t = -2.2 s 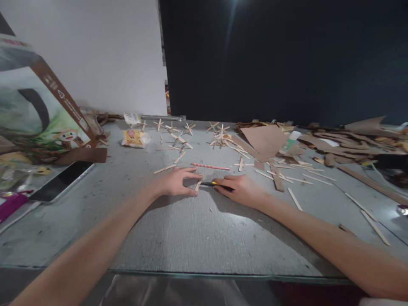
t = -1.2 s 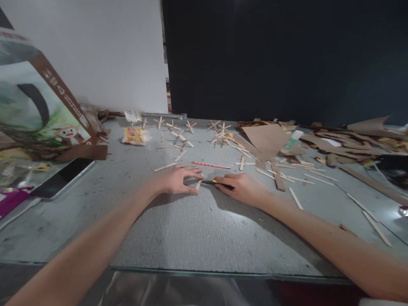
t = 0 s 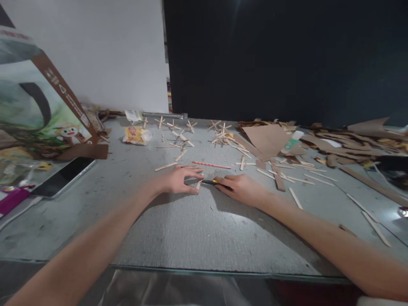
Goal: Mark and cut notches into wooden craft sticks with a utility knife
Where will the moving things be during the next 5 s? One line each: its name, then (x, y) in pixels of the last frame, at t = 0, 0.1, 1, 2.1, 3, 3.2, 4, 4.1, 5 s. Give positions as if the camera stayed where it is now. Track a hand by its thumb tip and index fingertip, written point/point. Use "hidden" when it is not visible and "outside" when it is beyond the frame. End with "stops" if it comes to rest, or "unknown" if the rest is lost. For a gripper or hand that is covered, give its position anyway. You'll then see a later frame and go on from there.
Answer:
yellow and black utility knife: (216, 182) (216, 182) (216, 182) (216, 182) (215, 184) (216, 184) (219, 178) (221, 178) (221, 171)
left hand: (199, 193)/(205, 180) (199, 193)/(205, 180) (199, 193)/(203, 178) (198, 193)/(204, 178) (200, 189)/(205, 175) (201, 191)/(204, 177) (192, 182)/(186, 187) (192, 182)/(186, 187) (196, 185)/(200, 177)
right hand: (217, 186)/(213, 182) (217, 186)/(214, 182) (217, 187)/(213, 183) (216, 187)/(214, 183) (217, 187)/(217, 185) (216, 189)/(217, 186) (218, 181)/(217, 178) (218, 180)/(219, 180) (222, 176)/(220, 173)

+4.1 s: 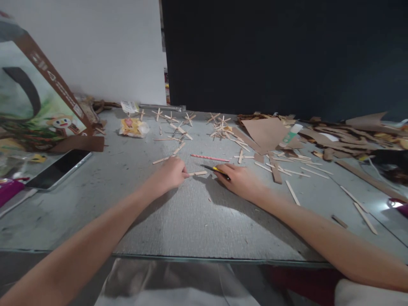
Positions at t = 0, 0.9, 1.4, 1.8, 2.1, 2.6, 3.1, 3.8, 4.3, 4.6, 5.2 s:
yellow and black utility knife: (218, 171) (218, 164) (214, 168) (213, 168) (213, 168) (211, 168) (207, 167) (216, 163) (212, 170) stops
left hand: (190, 175)/(184, 180) (194, 178)/(198, 170) (203, 182)/(198, 174) (203, 182)/(198, 175) (202, 182)/(198, 174) (203, 182)/(200, 173) (203, 183)/(199, 174) (194, 163)/(196, 160) (201, 185)/(202, 172) stops
right hand: (216, 173)/(216, 173) (219, 169)/(217, 166) (212, 170)/(219, 168) (211, 171)/(218, 169) (210, 171)/(219, 169) (209, 171)/(217, 166) (205, 172)/(212, 168) (214, 167)/(223, 165) (209, 173)/(220, 173) stops

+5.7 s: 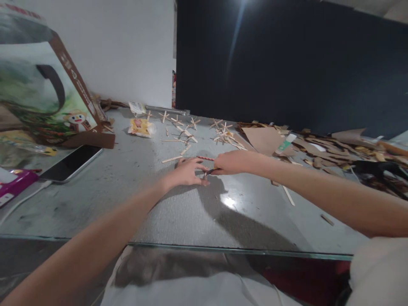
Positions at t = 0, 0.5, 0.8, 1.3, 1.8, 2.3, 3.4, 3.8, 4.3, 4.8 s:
short wooden craft stick: (205, 175) (206, 176) (206, 176) (205, 175) (200, 174) (204, 175) (203, 175) (199, 172) (202, 176) (204, 156)
yellow and black utility knife: (214, 170) (214, 170) (215, 172) (214, 170) (210, 169) (210, 170) (220, 168) (223, 165) (221, 166) (221, 171)
left hand: (210, 185)/(208, 175) (210, 185)/(208, 175) (208, 184)/(207, 174) (209, 184)/(208, 174) (209, 185)/(207, 174) (207, 185)/(210, 172) (201, 167)/(204, 162) (197, 179)/(192, 181) (192, 178)/(191, 182) (201, 163)/(202, 168)
right hand: (212, 175)/(224, 175) (211, 174)/(222, 175) (214, 175)/(222, 177) (211, 174)/(220, 175) (208, 175)/(214, 175) (210, 174)/(212, 171) (216, 169)/(224, 171) (221, 168)/(227, 171) (220, 169)/(223, 170) (218, 172)/(218, 175)

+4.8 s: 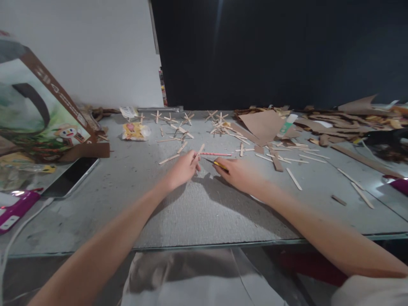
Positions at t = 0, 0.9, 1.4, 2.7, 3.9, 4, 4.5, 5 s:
left hand: (198, 160)/(199, 165) (205, 160)/(208, 159) (205, 161)/(208, 161) (201, 162)/(207, 162) (210, 161)/(208, 159) (210, 159)/(208, 160) (212, 162)/(207, 170) (211, 160)/(204, 168)
right hand: (216, 166)/(217, 169) (218, 166)/(217, 168) (217, 168)/(218, 170) (213, 170)/(215, 169) (214, 166)/(213, 162) stops

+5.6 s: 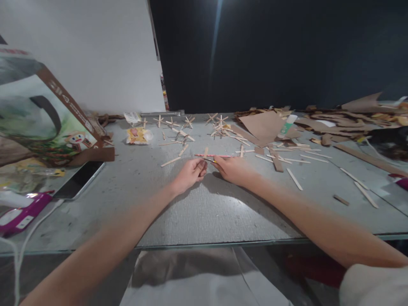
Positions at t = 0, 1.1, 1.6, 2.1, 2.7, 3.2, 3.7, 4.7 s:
right hand: (214, 164)/(213, 160) (217, 165)/(215, 162) (217, 165)/(216, 163) (216, 164)/(217, 164) (211, 161)/(220, 169) (214, 162)/(223, 169) (219, 163)/(219, 165) (216, 164)/(215, 163)

